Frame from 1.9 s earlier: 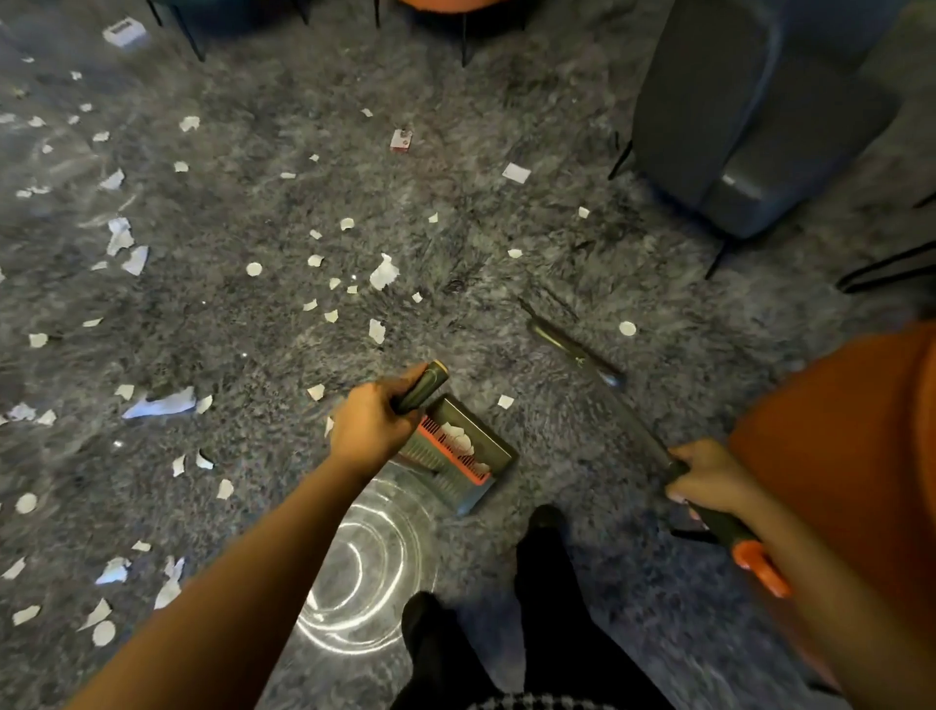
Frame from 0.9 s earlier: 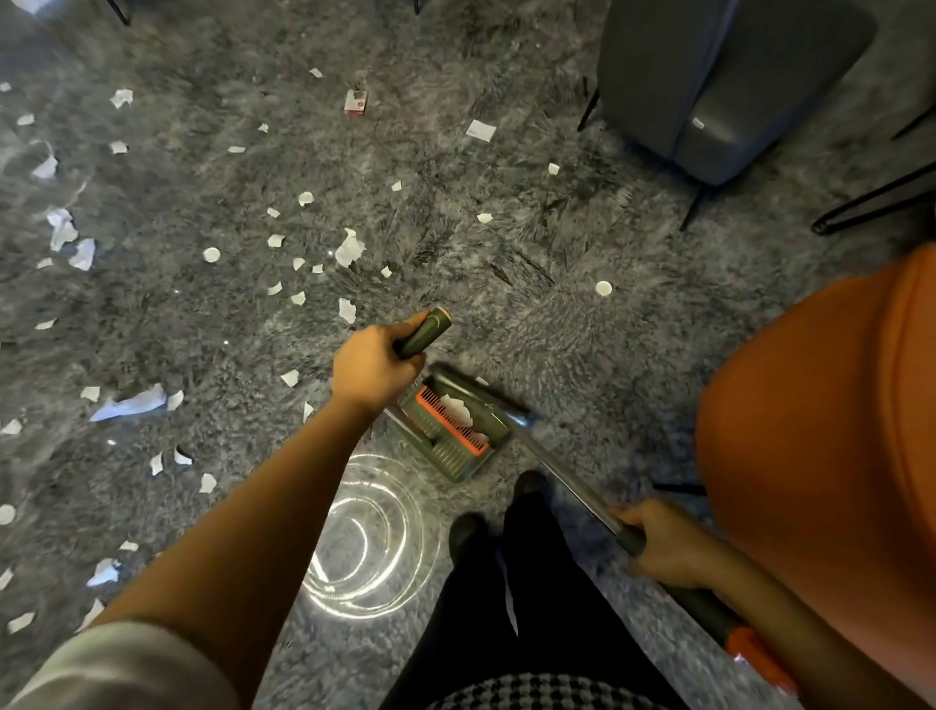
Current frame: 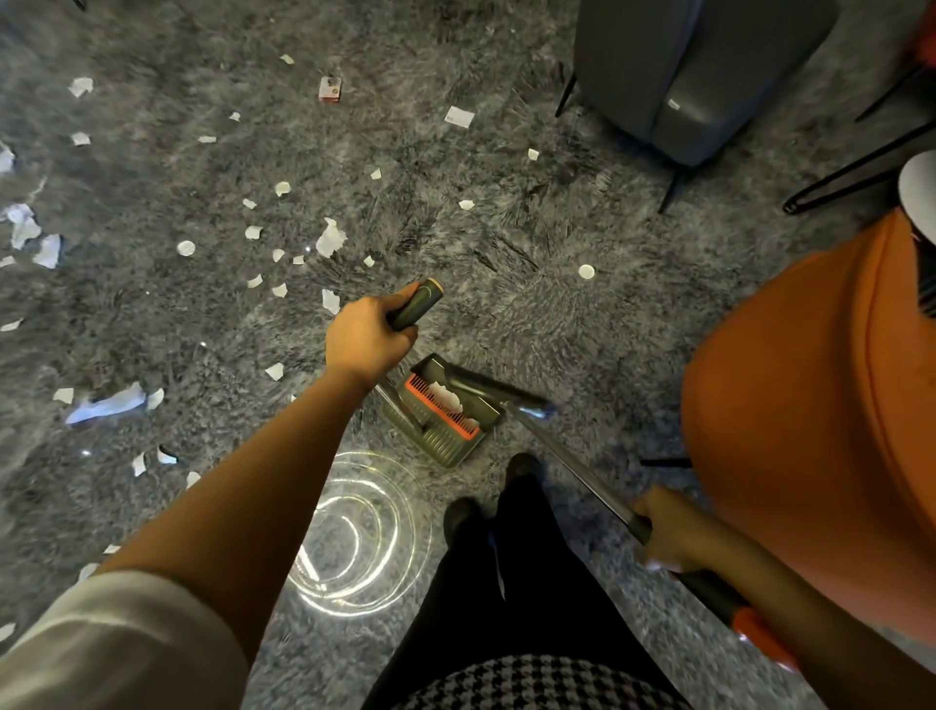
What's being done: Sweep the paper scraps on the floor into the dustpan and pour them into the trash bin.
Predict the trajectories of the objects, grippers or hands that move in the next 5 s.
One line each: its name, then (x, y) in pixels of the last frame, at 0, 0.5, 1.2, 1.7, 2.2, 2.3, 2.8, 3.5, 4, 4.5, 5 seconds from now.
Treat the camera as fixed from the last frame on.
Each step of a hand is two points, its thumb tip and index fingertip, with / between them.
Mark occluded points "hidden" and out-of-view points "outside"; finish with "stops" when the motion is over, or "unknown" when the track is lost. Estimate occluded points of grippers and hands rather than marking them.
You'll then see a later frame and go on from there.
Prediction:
green dustpan with orange comb: (440, 410) (446, 412) (534, 246) (551, 196) (531, 194) (530, 195) (531, 194) (534, 194) (534, 197) (502, 152) (485, 63)
broom with orange handle tip: (582, 471) (609, 447) (709, 277) (664, 256) (621, 279) (625, 279) (633, 265) (611, 320) (626, 313) (642, 207) (638, 52)
small white paper scrap: (460, 367) (451, 374) (505, 287) (520, 264) hidden hidden hidden hidden hidden hidden hidden
round white paper scrap: (586, 271) (586, 271) (586, 271) (590, 238) (559, 192) (563, 170) (563, 170) hidden hidden hidden hidden
left hand: (413, 326)/(414, 281) (412, 326)/(412, 281) (500, 196)/(505, 160) (535, 136)/(542, 103) (525, 128)/(532, 97) (524, 130)/(532, 101) (527, 130)/(537, 98) (529, 132)/(536, 102) (525, 136)/(534, 102) (452, 69)/(446, 36) (446, 25)/(441, 4)
right hand: (650, 561)/(657, 539) (680, 534)/(641, 489) (729, 327)/(721, 317) (674, 306)/(680, 298) (671, 327)/(664, 314) (679, 327)/(666, 303) (647, 310)/(651, 312) (641, 385)/(635, 352) (667, 383)/(655, 335) (670, 259)/(659, 259) (667, 87)/(655, 92)

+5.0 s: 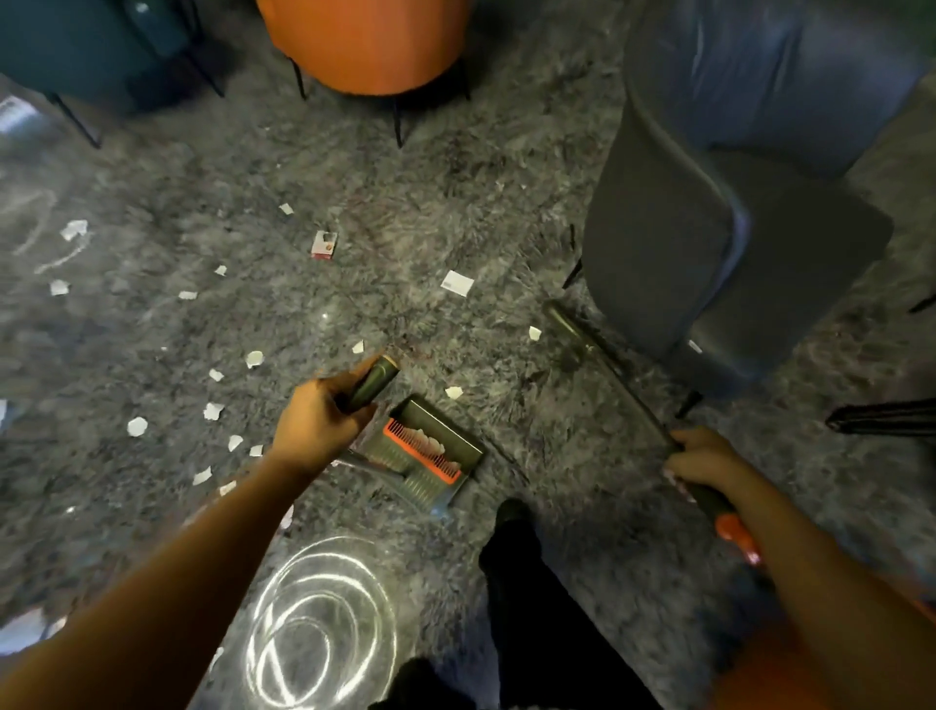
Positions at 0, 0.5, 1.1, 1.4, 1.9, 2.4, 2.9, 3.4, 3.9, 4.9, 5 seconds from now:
green dustpan with orange comb: (423, 454) (430, 396) (412, 427) (410, 428) (410, 426) (406, 432) (415, 355) (422, 178) (427, 164) (417, 165) (415, 163)
broom with orange handle tip: (639, 405) (594, 381) (553, 470) (573, 456) (564, 461) (574, 436) (565, 294) (550, 152) (528, 187) (537, 192) (535, 207)
white rectangular card: (458, 283) (458, 283) (458, 283) (458, 283) (458, 283) (458, 283) (458, 283) (458, 283) (448, 138) (437, 135) (437, 135)
small white paper scrap: (453, 392) (453, 392) (440, 394) (425, 395) hidden hidden hidden hidden hidden hidden hidden
left hand: (372, 408)/(370, 373) (372, 364)/(367, 324) (369, 362)/(365, 317) (368, 361)/(367, 315) (368, 358)/(365, 313) (370, 367)/(367, 319) (348, 287)/(337, 249) (383, 163)/(373, 133) (406, 122)/(404, 92) (383, 122)/(380, 92) (381, 123)/(377, 93)
right hand: (678, 478)/(662, 467) (650, 442)/(628, 431) (642, 533)/(609, 505) (671, 526)/(623, 471) (645, 535)/(624, 512) (648, 493)/(609, 458) (632, 333)/(597, 311) (594, 171)/(576, 171) (568, 207)/(559, 213) (568, 220)/(566, 222) (570, 235)/(568, 233)

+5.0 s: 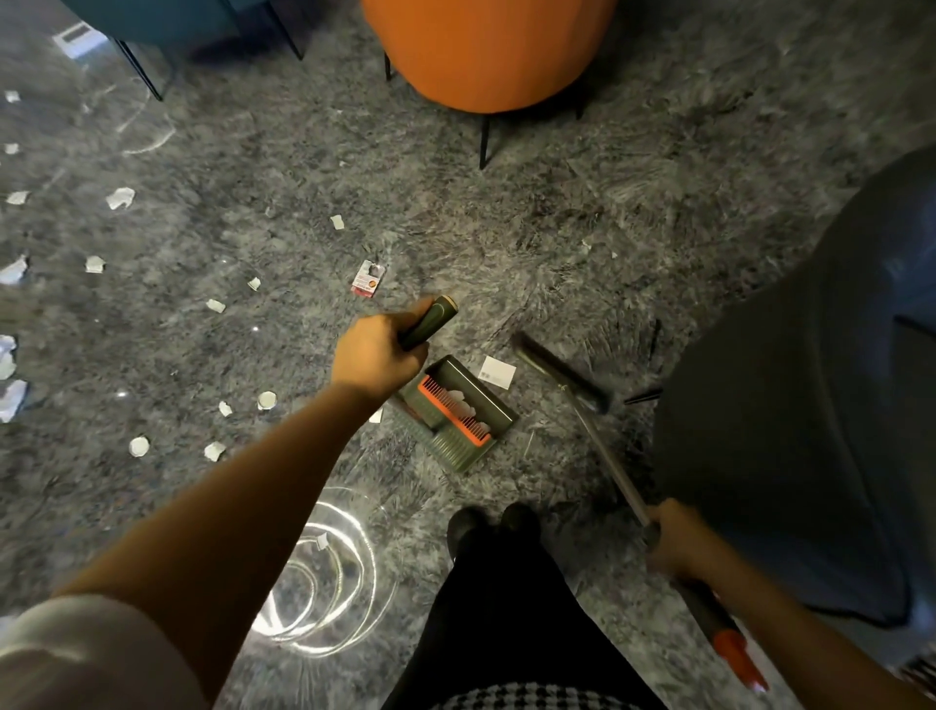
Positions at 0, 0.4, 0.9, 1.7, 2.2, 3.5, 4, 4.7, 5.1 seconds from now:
green dustpan with orange comb: (455, 413) (450, 415) (432, 418) (310, 235) (296, 180) (317, 226) (318, 228) (228, 158) (155, 132)
broom with orange handle tip: (613, 467) (590, 502) (614, 465) (430, 150) (383, 141) (432, 212) (445, 167) (316, 62) (203, 59)
white rectangular card: (497, 372) (466, 383) (425, 398) (292, 218) (282, 173) hidden (300, 210) (203, 151) (135, 137)
red and white card packet: (369, 278) (369, 278) (369, 278) (369, 278) (369, 278) (365, 316) hidden hidden hidden
left hand: (423, 342)/(429, 292) (422, 337)/(428, 289) (369, 340)/(362, 295) (247, 209)/(218, 173) (243, 173)/(211, 142) (238, 176)/(212, 139) (241, 179)/(215, 140) (122, 165)/(76, 147) (67, 139)/(17, 133)
right hand: (648, 557)/(647, 533) (686, 625)/(644, 557) (686, 571)/(655, 505) (484, 176)/(466, 167) (430, 154)/(417, 151) (510, 206)/(468, 204) (522, 150)/(479, 154) (378, 48)/(341, 54) (259, 39)/(227, 47)

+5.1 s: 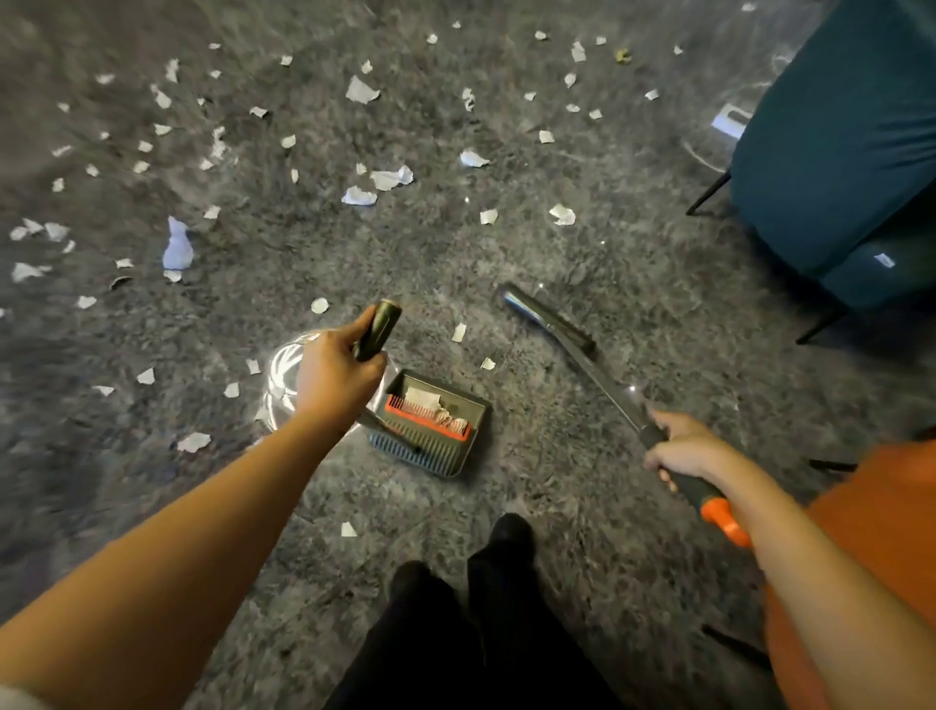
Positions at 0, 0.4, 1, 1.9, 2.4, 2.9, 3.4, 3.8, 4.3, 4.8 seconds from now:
green dustpan with orange comb: (429, 423) (420, 399) (392, 418) (393, 414) (391, 414) (374, 464) outside outside outside outside
broom with orange handle tip: (611, 389) (546, 398) (523, 456) (544, 456) (545, 424) (505, 402) (398, 473) (399, 522) (424, 585) outside
white rectangular card: (423, 398) (413, 378) hidden hidden hidden hidden hidden hidden hidden hidden
left hand: (380, 351)/(374, 304) (365, 327)/(360, 283) (357, 328)/(355, 279) (359, 328)/(354, 282) (358, 334)/(356, 285) (250, 457)/(214, 408) outside outside outside outside
right hand: (653, 468)/(644, 408) (590, 466)/(575, 423) (614, 539)/(575, 475) (622, 535)/(592, 473) (630, 512)/(600, 442) (582, 464)/(557, 416) (483, 500)/(449, 453) (478, 556)/(457, 521) (526, 624)/(495, 575) outside/(512, 686)

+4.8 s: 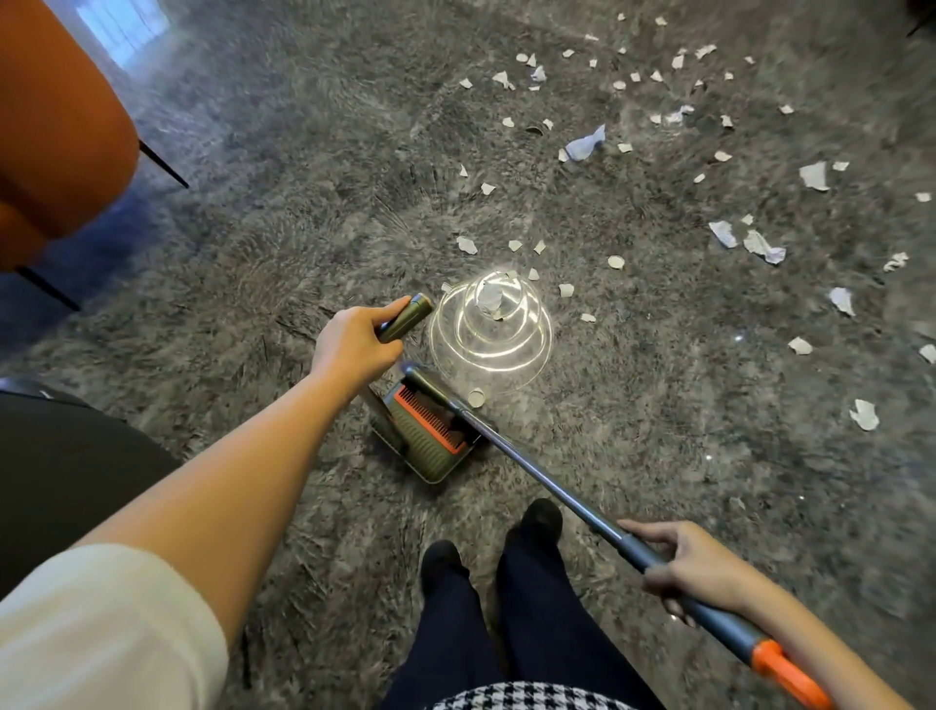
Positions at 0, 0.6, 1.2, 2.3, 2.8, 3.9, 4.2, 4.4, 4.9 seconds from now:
green dustpan with orange comb: (427, 427) (431, 433) (422, 435) (415, 423) (422, 407) (482, 238) (463, 236) (456, 236) (442, 222)
broom with orange handle tip: (548, 483) (586, 470) (557, 504) (560, 498) (601, 455) (572, 295) (560, 314) (551, 324) (568, 287)
left hand: (393, 341)/(405, 296) (407, 346)/(417, 301) (398, 343)/(407, 297) (381, 333)/(391, 287) (381, 312)/(390, 264) (446, 158)/(451, 124) (437, 156)/(443, 122) (435, 156)/(443, 120) (402, 141)/(407, 105)
right hand: (655, 588)/(614, 520) (631, 565)/(630, 506) (655, 611)/(619, 538) (643, 606)/(619, 533) (687, 577)/(658, 507) (577, 352)/(586, 324) (592, 379)/(585, 347) (607, 382)/(583, 347) (612, 343)/(601, 306)

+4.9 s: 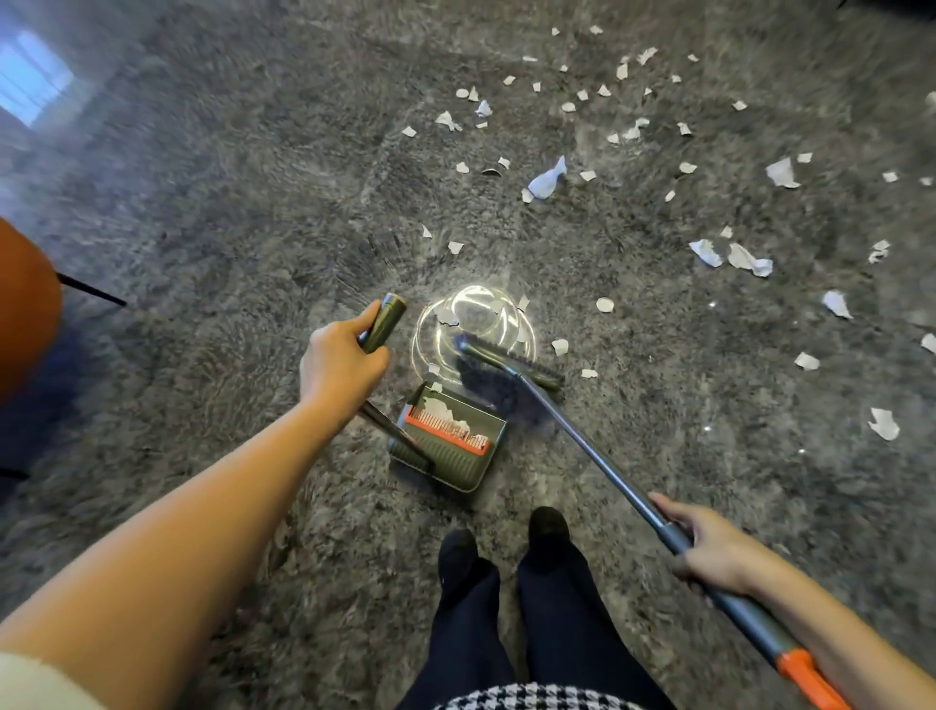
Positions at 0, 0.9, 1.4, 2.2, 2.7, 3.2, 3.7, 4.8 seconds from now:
green dustpan with orange comb: (448, 436) (393, 416) (399, 421) (295, 274) (66, 63) outside outside outside
broom with orange handle tip: (605, 467) (536, 465) (553, 449) (402, 197) outside outside outside outside
left hand: (379, 349)/(377, 299) (348, 338)/(348, 291) (336, 352)/(324, 301) (140, 198)/(120, 198) outside outside outside outside
right hand: (682, 559)/(649, 487) (630, 540)/(583, 479) (642, 556)/(618, 481) (474, 240)/(469, 226) outside outside outside outside

